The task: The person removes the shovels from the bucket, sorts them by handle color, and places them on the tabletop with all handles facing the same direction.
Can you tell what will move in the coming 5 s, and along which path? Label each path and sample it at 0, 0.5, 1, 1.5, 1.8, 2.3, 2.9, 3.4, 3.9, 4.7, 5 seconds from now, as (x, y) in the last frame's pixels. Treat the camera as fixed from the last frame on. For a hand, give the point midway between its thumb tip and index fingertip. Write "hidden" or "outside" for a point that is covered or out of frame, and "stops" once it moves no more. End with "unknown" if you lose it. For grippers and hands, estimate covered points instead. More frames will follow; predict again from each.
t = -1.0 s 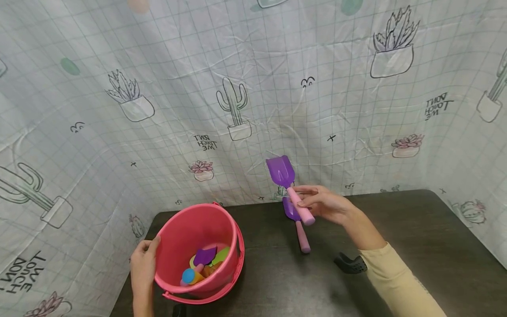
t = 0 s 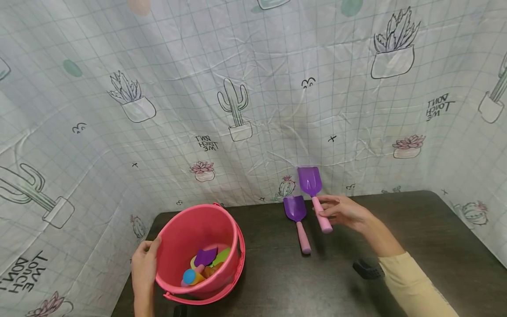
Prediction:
purple shovel with pink handle: (314, 198) (322, 204) (326, 211) (329, 216) (330, 219) (330, 221) stops
right hand: (325, 205) (333, 211) (337, 217) (340, 222) (342, 225) (342, 229) (342, 230) (341, 228) (342, 221) (339, 215) (336, 214)

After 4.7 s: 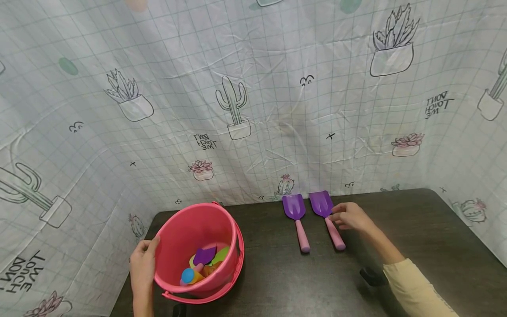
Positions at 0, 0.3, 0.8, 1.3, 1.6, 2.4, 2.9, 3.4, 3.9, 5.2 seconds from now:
right hand: (338, 214) (335, 213) (331, 210) (326, 210) (325, 210) (319, 208) (316, 207) (309, 208) (303, 208) (288, 211)

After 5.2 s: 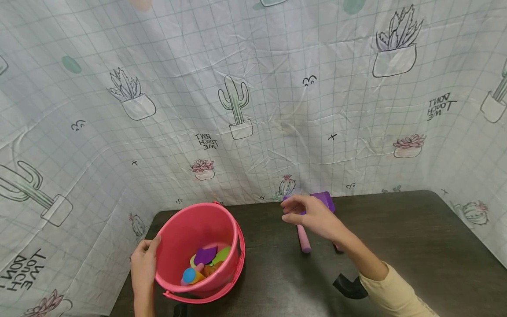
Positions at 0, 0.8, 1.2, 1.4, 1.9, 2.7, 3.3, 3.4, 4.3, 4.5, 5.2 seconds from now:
right hand: (289, 211) (279, 215) (273, 217) (270, 219) (261, 223) (247, 226) (237, 229) (236, 229) (221, 237) (217, 240) (211, 249)

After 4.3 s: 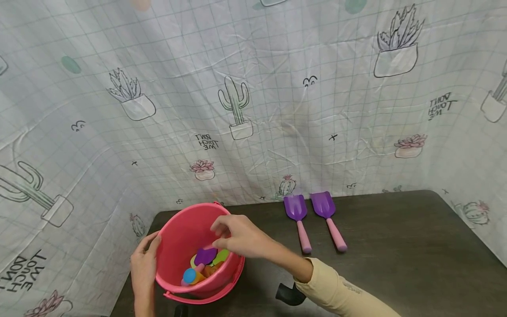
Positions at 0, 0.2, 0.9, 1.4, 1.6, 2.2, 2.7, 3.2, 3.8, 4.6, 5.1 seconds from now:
right hand: (222, 238) (217, 241) (212, 250) (210, 256) (210, 259) (212, 267) (219, 267) (217, 268) (214, 270) (216, 266) (222, 257)

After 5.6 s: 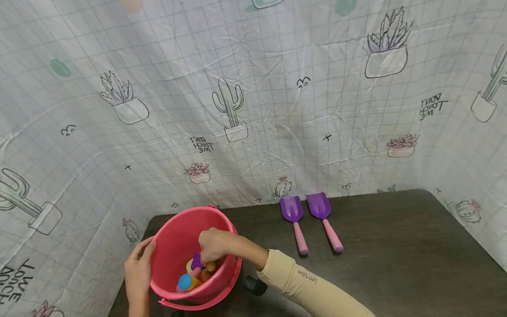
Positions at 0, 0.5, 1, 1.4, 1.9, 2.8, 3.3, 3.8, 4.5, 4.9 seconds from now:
purple shovel with pink handle: (197, 269) (197, 269) (197, 269) (197, 269) (197, 269) (179, 292) (188, 282) (197, 284) (197, 260) (197, 256)
right hand: (219, 259) (213, 262) (203, 264) (201, 267) (196, 273) (191, 275) (198, 266) (202, 261) (210, 247) (212, 241)

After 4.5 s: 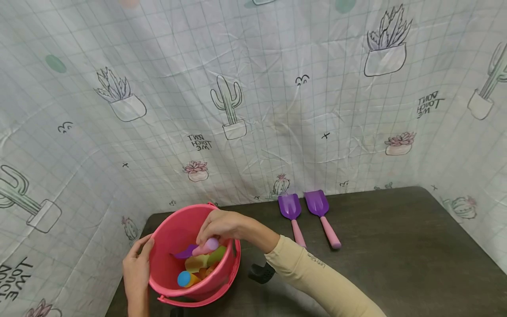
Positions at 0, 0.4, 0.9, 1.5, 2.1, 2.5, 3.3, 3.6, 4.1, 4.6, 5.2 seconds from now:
purple shovel with pink handle: (196, 251) (196, 248) (195, 253) (197, 243) (215, 209) (229, 194) (260, 181) (271, 178) (286, 174) (301, 172) (315, 172)
right hand: (208, 244) (211, 239) (215, 233) (219, 226) (230, 213) (245, 199) (275, 183) unknown

